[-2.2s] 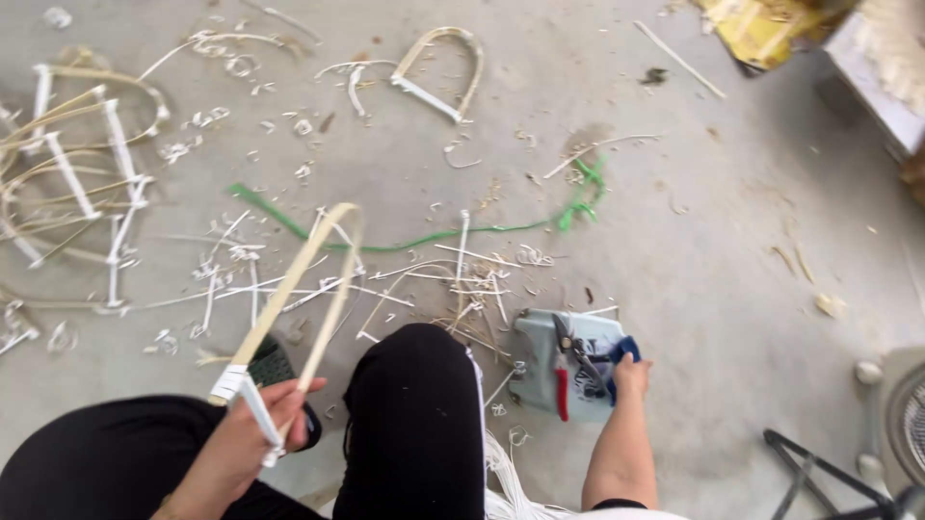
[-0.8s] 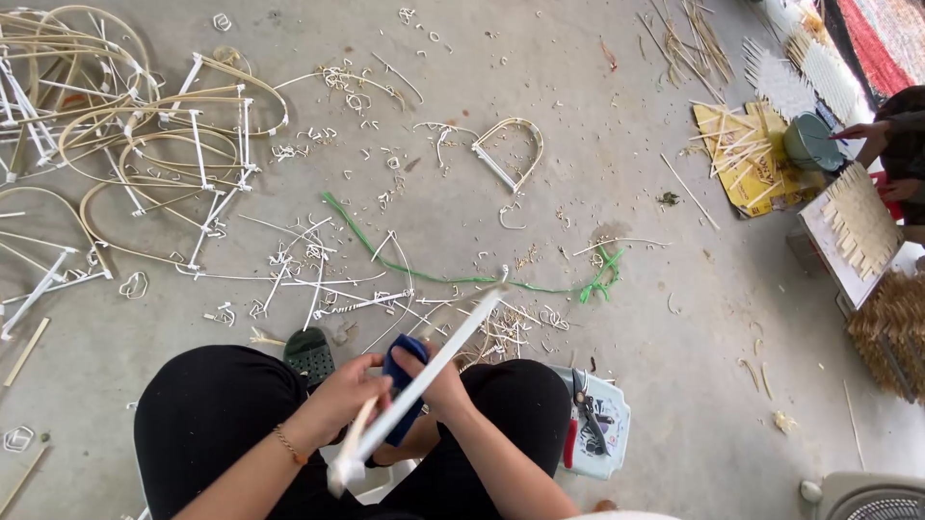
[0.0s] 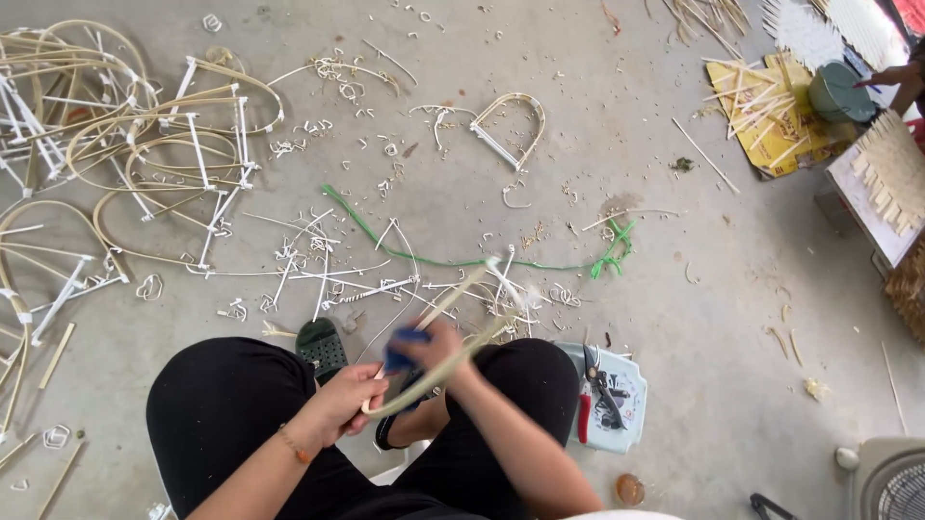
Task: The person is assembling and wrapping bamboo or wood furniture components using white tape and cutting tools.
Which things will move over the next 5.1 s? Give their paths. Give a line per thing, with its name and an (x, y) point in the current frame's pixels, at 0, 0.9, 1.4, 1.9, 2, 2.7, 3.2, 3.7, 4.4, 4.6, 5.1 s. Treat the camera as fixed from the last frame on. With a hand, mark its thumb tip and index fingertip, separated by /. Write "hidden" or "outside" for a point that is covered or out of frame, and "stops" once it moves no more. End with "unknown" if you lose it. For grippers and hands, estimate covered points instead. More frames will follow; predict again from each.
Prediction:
bamboo arch with white crossbar: (441, 342) (367, 282) (378, 260) stops
bamboo arch with white crossbar: (441, 329) (441, 329) (441, 329) (431, 254) (435, 263) (388, 287) (391, 338) (398, 318) (419, 330) (417, 323) (378, 339)
blue cloth: (406, 352) (506, 300) (518, 292) (483, 299) (448, 307) (387, 333) (446, 297) (421, 321) (407, 342) (430, 306) (601, 387)
left hand: (381, 383)/(391, 375) (315, 329)/(292, 318) (403, 350)/(388, 345) (386, 296)/(399, 288) (387, 309)/(403, 295) (346, 351)/(366, 343) (336, 408)/(364, 397) (381, 376)/(389, 354) (373, 385)/(383, 380) (369, 394)/(388, 383) (305, 315)/(315, 312)
right hand: (409, 326)/(417, 321) (518, 285)/(512, 293) (534, 285)/(525, 286) (490, 297)/(495, 283) (447, 299)/(455, 276) (390, 315)/(408, 295) (431, 298)/(447, 276) (403, 315)/(430, 299) (415, 306)/(420, 308) (412, 319)/(423, 297) (589, 362)/(604, 362)

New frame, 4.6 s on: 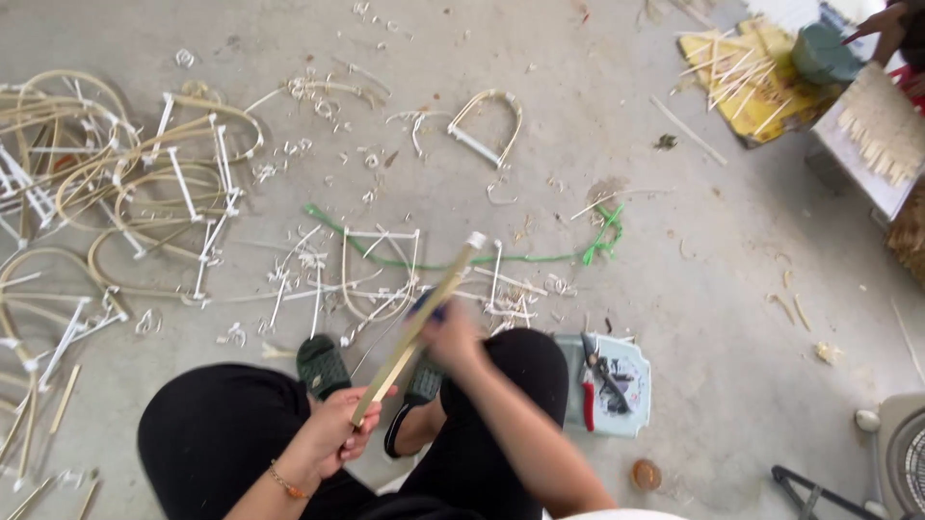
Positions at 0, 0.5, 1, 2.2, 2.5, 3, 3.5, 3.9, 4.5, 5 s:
bamboo arch with white crossbar: (382, 273) (382, 273) (382, 273) (366, 405) (385, 420) (394, 415) (394, 406) (392, 403) (391, 394) (391, 391)
bamboo arch with white crossbar: (416, 332) (381, 352) (425, 297) (483, 375) (402, 393) (398, 405) (398, 395) (395, 394) (393, 387) (394, 384)
blue cloth: (428, 313) (611, 379) (601, 382) stops
left hand: (374, 407)/(393, 395) (306, 335)/(316, 331) (338, 243)/(339, 239) (334, 315)/(339, 296) (307, 391)/(308, 353) (329, 428)/(319, 395) (332, 427)/(316, 390) (330, 426)/(313, 388) (323, 418)/(311, 386) (320, 413)/(311, 385)
right hand: (412, 328)/(421, 306) (597, 356)/(612, 354) (464, 283)/(459, 281) (514, 357)/(498, 335) (474, 401)/(471, 369) (460, 435)/(475, 390) (464, 429)/(480, 385) (460, 424)/(476, 381) (456, 428)/(474, 379) (455, 434)/(469, 382)

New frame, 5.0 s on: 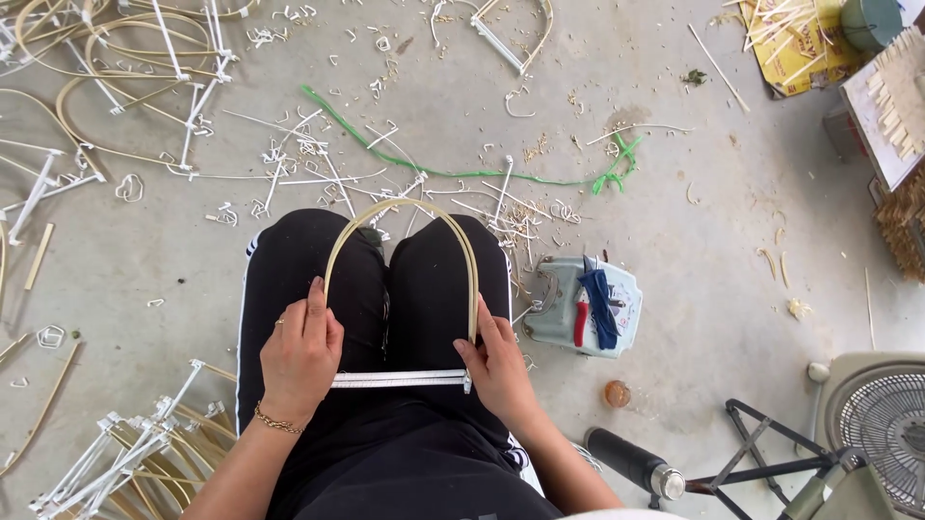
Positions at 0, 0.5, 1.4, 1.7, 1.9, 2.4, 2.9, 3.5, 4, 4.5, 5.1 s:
bamboo arch with white crossbar: (400, 296) (398, 304) (384, 290) (391, 256) (398, 243) (396, 240) (393, 315) (392, 316) (395, 305) stops
bamboo arch with white crossbar: (402, 290) (400, 297) (386, 283) (393, 250) (398, 238) (396, 236) (394, 325) (393, 326) (396, 316) stops
left hand: (325, 310)/(318, 280) (325, 317)/(319, 285) (309, 325)/(298, 289) (319, 289)/(324, 264) (325, 265)/(335, 249) (328, 265)/(333, 255) (320, 327)/(321, 311) (336, 333)/(326, 298) (356, 305)/(352, 273) (357, 315)/(357, 279) (362, 325)/(371, 298)
right hand: (460, 344)/(478, 297) (474, 333)/(461, 321) (468, 313)/(455, 303) (473, 285)/(459, 279) (472, 269)/(457, 265) (461, 270)/(455, 254) (457, 321)/(453, 301) (445, 339)/(452, 304) (437, 315)/(439, 290) (440, 309)/(439, 288) (439, 310)/(430, 309)

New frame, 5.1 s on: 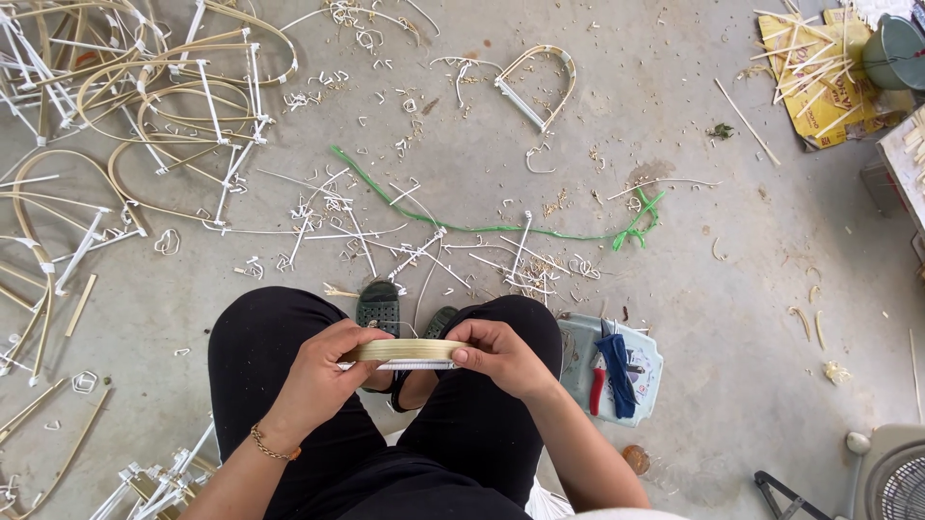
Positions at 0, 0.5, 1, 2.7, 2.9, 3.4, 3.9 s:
bamboo arch with white crossbar: (409, 348) (410, 346) (410, 342) (255, 362) (260, 357) (357, 362) (343, 371)
bamboo arch with white crossbar: (409, 357) (410, 355) (410, 351) (252, 373) (258, 369) (358, 371) (345, 381)
white binding strip: hidden hidden hidden hidden (524, 403) (218, 295) (162, 294)
left hand: (380, 364)/(391, 338) (388, 366)/(392, 331) (387, 359)/(392, 327) (177, 333)/(200, 317) (189, 360)/(209, 343) (317, 368)/(320, 338) (308, 391)/(317, 361)
right hand: (456, 352)/(447, 350) (459, 350)/(449, 347) (438, 372)/(434, 319) (513, 413)/(512, 414) (513, 392)/(512, 394) (363, 328)/(355, 314) (419, 300)/(417, 302)

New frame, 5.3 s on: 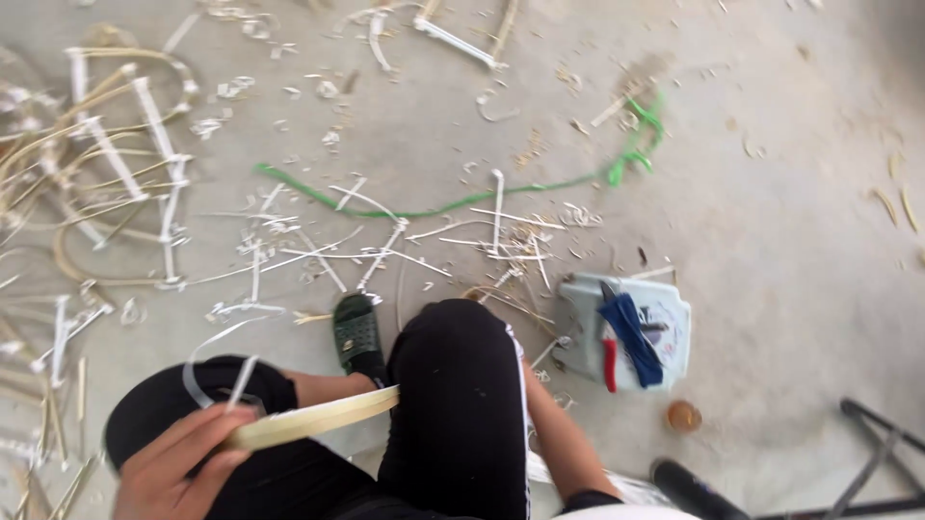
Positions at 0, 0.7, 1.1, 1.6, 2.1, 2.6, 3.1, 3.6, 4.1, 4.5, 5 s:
bamboo arch with white crossbar: (311, 417) (280, 443) (281, 444) (282, 441) (275, 460) (286, 434) (281, 416) (292, 408) (272, 416) (277, 418) (277, 422)
bamboo arch with white crossbar: (314, 428) (281, 453) (284, 454) (284, 451) (277, 471) (288, 444) (283, 426) (294, 419) (274, 426) (279, 428) (279, 432)
white binding strip: (202, 354) (172, 397) (179, 396) (183, 399) (155, 399) (364, 326) (557, 278) (668, 373) (386, 352) (427, 386) (376, 496)
green-handled scissors: hidden (345, 367) (340, 378) (408, 303) hidden hidden hidden hidden hidden hidden hidden
left hand: (241, 447)/(240, 415) (253, 465)/(254, 430) (262, 463)/(264, 425) (262, 461)/(266, 424) (259, 479)/(259, 442) (267, 449)/(266, 411) (258, 432)/(257, 395) (260, 412)/(278, 390) (256, 420)/(268, 402) (267, 436)/(267, 399) (264, 415)/(274, 409)
right hand: (496, 347)/(503, 337) (348, 424)/(321, 349) (346, 441)/(317, 362) (398, 358)/(384, 302) (320, 289)/(298, 273) (493, 261)/(497, 254) (796, 252)/(796, 260) (532, 368)/(540, 351) (348, 390)/(351, 382) (354, 435)/(359, 432) (277, 445)/(277, 476)

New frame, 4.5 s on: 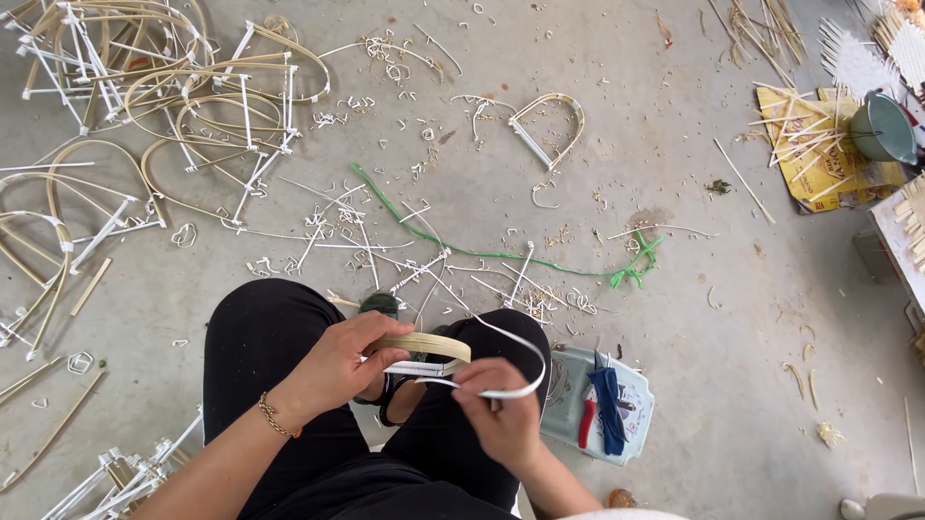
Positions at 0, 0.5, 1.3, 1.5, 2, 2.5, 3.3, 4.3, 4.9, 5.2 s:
bamboo arch with white crossbar: (416, 347) (416, 350) (422, 350) (429, 352) (431, 360) (417, 353) (421, 364) (412, 366) (425, 375) (421, 371)
bamboo arch with white crossbar: (415, 355) (414, 358) (421, 358) (427, 361) (429, 369) (416, 361) (420, 373) (411, 375) (424, 384) (420, 380)
white binding strip: (541, 361) (481, 432) (481, 434) (484, 439) (462, 238) (435, 311) (477, 303) (438, 458) (423, 323) (438, 302)
left hand: (406, 357)/(411, 330) (402, 343)/(402, 344) (408, 351)/(420, 337) (408, 365)/(426, 337) (415, 373)/(425, 346) (403, 362)/(419, 339) (413, 387)/(419, 355) (408, 382)/(411, 366) (413, 399)/(420, 365) (406, 389)/(425, 364)
right hand: (462, 384)/(472, 381) (413, 367)/(422, 385) (413, 366)/(426, 383) (419, 373)/(439, 382) (424, 291)/(432, 314) (437, 337)/(439, 344) (431, 320)/(436, 334) (423, 420)/(425, 417) (434, 318)/(434, 335) (453, 274)/(451, 283)

